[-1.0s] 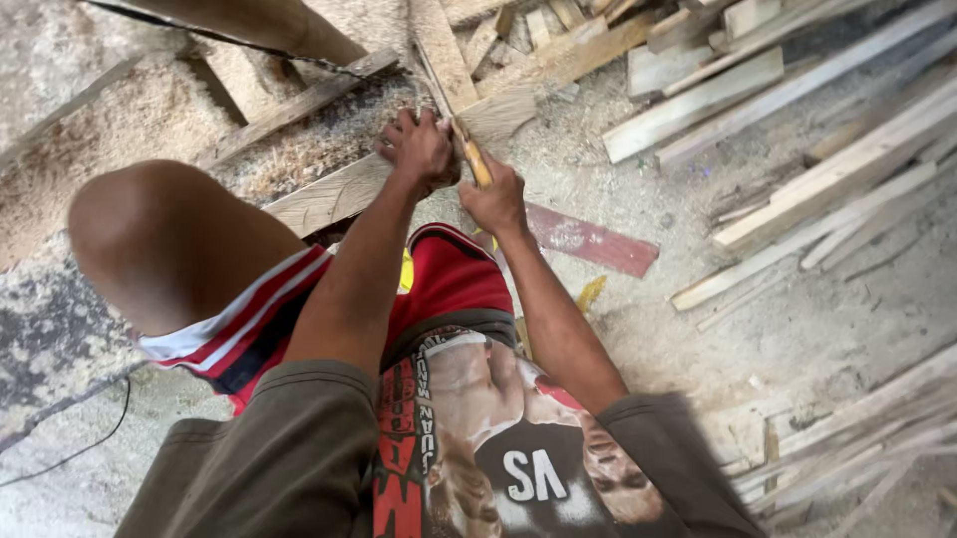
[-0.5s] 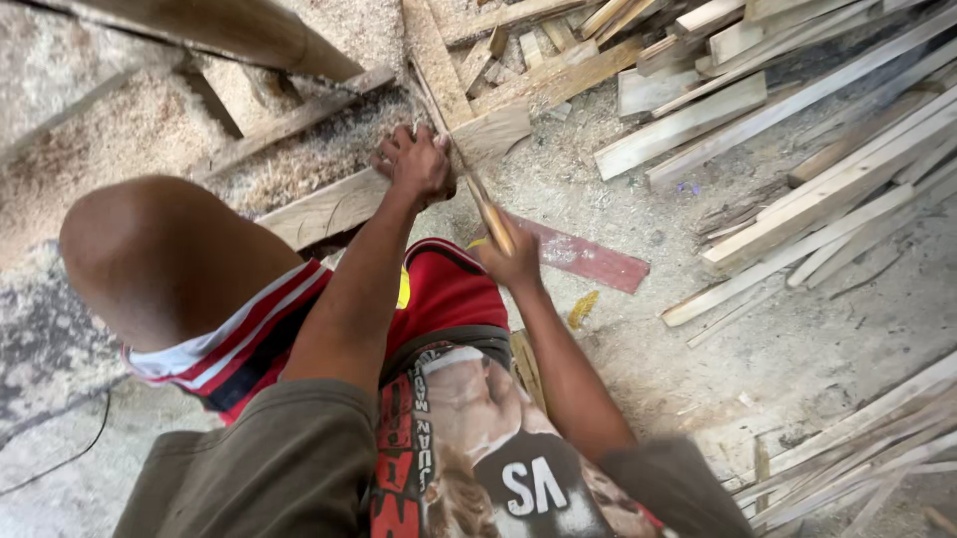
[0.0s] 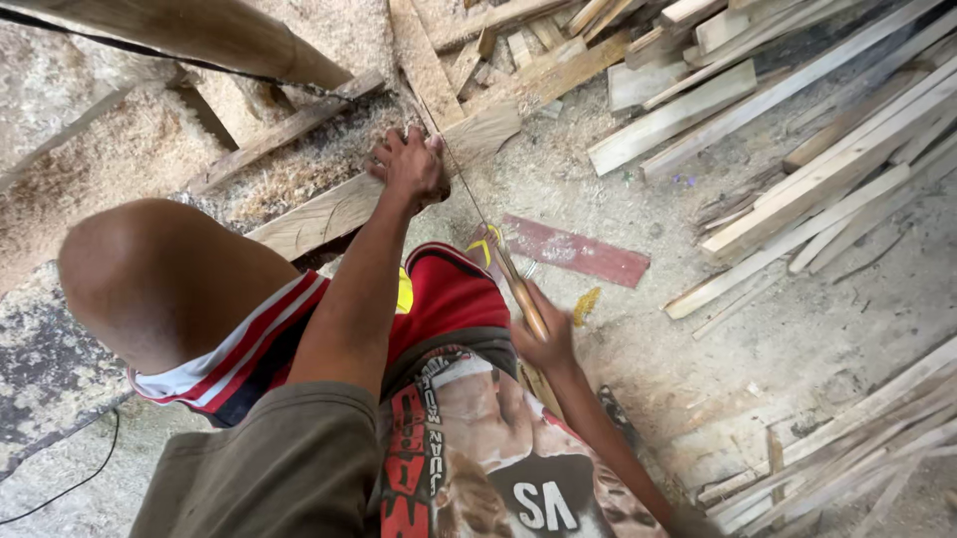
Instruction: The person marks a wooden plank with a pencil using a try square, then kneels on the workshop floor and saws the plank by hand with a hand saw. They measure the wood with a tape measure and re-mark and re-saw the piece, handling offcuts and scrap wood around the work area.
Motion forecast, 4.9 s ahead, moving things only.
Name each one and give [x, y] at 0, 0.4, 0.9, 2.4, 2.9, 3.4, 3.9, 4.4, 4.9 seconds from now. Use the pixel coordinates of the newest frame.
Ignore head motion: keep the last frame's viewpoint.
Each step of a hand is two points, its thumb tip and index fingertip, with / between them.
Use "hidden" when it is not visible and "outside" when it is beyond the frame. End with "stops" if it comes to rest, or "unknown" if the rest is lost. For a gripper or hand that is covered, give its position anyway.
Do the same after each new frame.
hand saw with yellow wooden handle: [483, 221] [480, 218] [454, 168] [478, 201] [511, 195] [500, 189] [531, 262] [529, 359] outside
thick pale wooden plank: [341, 206] [335, 209] [323, 219] [329, 214] [329, 216] [333, 217] [344, 215] [437, 313] [536, 478]
left hand: [441, 131]/[421, 127] [440, 137]/[420, 127] [442, 138]/[420, 129] [441, 134]/[419, 128] [452, 201]/[403, 151] [445, 220]/[415, 160] [368, 220]/[346, 154] [441, 327]/[428, 273] [521, 481]/[534, 435]
right hand: [507, 310]/[519, 260] [512, 308]/[522, 262] [475, 231]/[481, 192] [484, 242]/[489, 206] [522, 247]/[528, 215] [512, 249]/[521, 211] [513, 334]/[537, 309] [486, 415]/[513, 400] outside

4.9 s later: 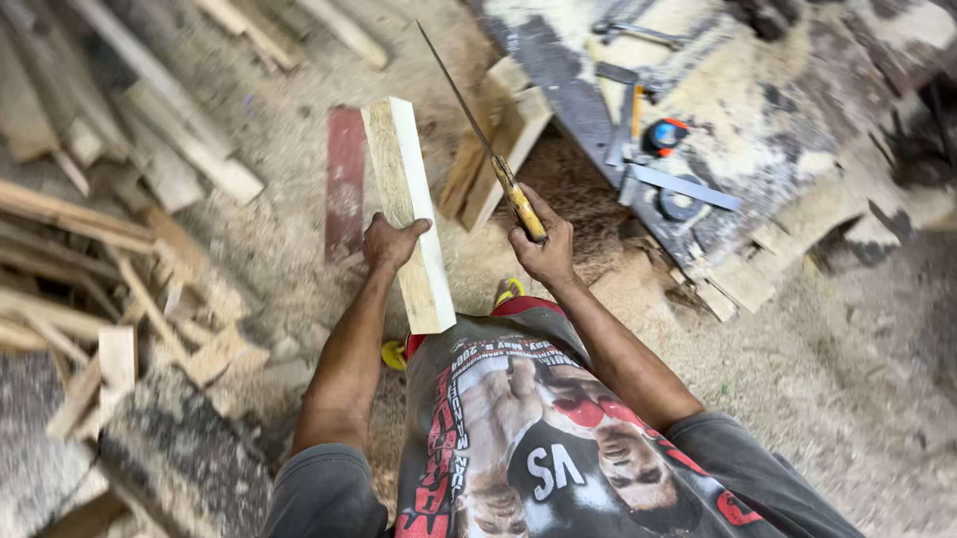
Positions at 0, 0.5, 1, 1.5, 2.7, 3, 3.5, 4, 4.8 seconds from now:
hand saw with yellow wooden handle: [484, 140] [629, 102] [601, 62] [598, 56] [598, 56] [598, 56] [598, 56] hidden hidden
thick pale wooden plank: [408, 214] [538, 102] [559, 45] [556, 46] [556, 46] [556, 46] [556, 46] hidden hidden
black, orange and blue tape measure: [665, 136] [665, 136] [665, 136] [665, 136] [654, 155] [634, 101] [342, 145] [112, 227] outside
yellow-orange pencil: [636, 112] [636, 112] [636, 112] [642, 108] [662, 147] [650, 95] [357, 121] [111, 192] outside
left hand: [428, 225]/[389, 220] [552, 109]/[516, 125] [569, 53]/[535, 59] [545, 92]/[530, 100] [561, 119]/[551, 123] [556, 105]/[547, 114] [324, 123]/[350, 114] [92, 222]/[108, 221] outside
right hand: [518, 227]/[523, 183] [621, 203]/[649, 156] [595, 172]/[596, 123] [636, 121]/[644, 110] [638, 176]/[670, 143] [616, 122]/[648, 93] [359, 162]/[337, 123] [118, 212]/[98, 200] outside

